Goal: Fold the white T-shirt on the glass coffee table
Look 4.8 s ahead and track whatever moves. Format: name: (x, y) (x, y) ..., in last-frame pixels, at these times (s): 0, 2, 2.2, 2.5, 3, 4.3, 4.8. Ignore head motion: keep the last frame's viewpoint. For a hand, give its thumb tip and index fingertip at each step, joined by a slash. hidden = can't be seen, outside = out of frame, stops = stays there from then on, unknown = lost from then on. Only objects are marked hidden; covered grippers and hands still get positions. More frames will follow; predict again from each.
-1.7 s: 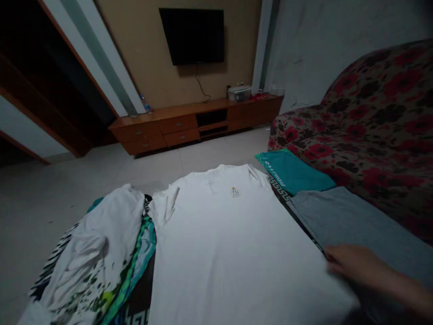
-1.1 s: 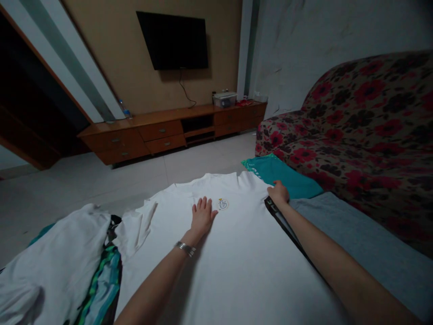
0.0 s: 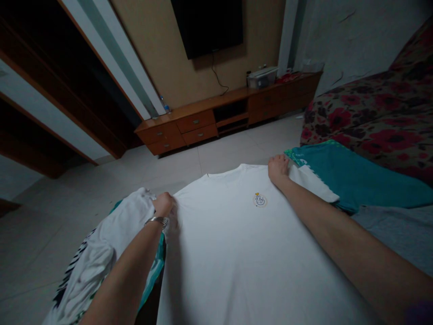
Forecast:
white T-shirt with small chest logo: (240, 253) (279, 257) (286, 266) (273, 260) (273, 250) (272, 248) (275, 250)
right hand: (270, 163)/(269, 163) (310, 159)/(286, 161) (328, 159)/(307, 164) (313, 174)/(311, 172) (313, 178)/(312, 173) (307, 178)/(304, 174) (308, 175)/(306, 174)

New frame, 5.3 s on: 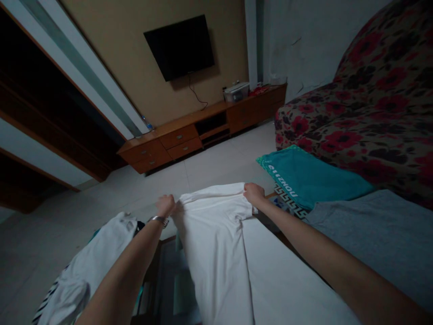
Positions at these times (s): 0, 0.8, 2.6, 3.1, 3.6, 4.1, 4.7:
white T-shirt with small chest logo: (237, 266) (239, 258) (248, 263) (260, 275) (274, 301) (278, 301) (287, 305)
left hand: (184, 198)/(185, 194) (211, 184)/(210, 185) (193, 201)/(180, 197) outside outside outside outside
right hand: (248, 193)/(246, 192) (246, 180)/(247, 180) unknown

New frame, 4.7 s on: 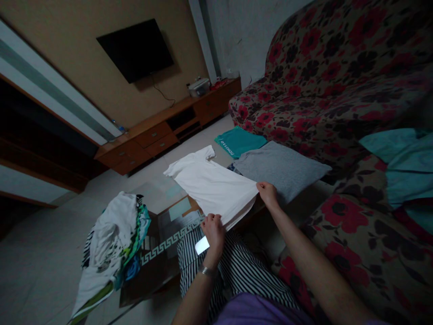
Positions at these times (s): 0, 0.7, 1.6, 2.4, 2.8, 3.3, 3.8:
white T-shirt with small chest logo: (213, 188) (201, 215) (177, 248) (179, 247) (176, 242) (176, 235) (177, 237)
left hand: (219, 223)/(223, 217) (181, 273)/(180, 265) (143, 313)/(148, 301) (180, 307)/(180, 299) (196, 310)/(194, 300) (198, 317)/(196, 304) (194, 320)/(193, 304)
right hand: (257, 184)/(255, 187) (244, 230)/(245, 235) (204, 240)/(203, 242) (217, 185)/(215, 184) (209, 209)/(207, 210) (187, 311)/(188, 312) (196, 310)/(199, 311)

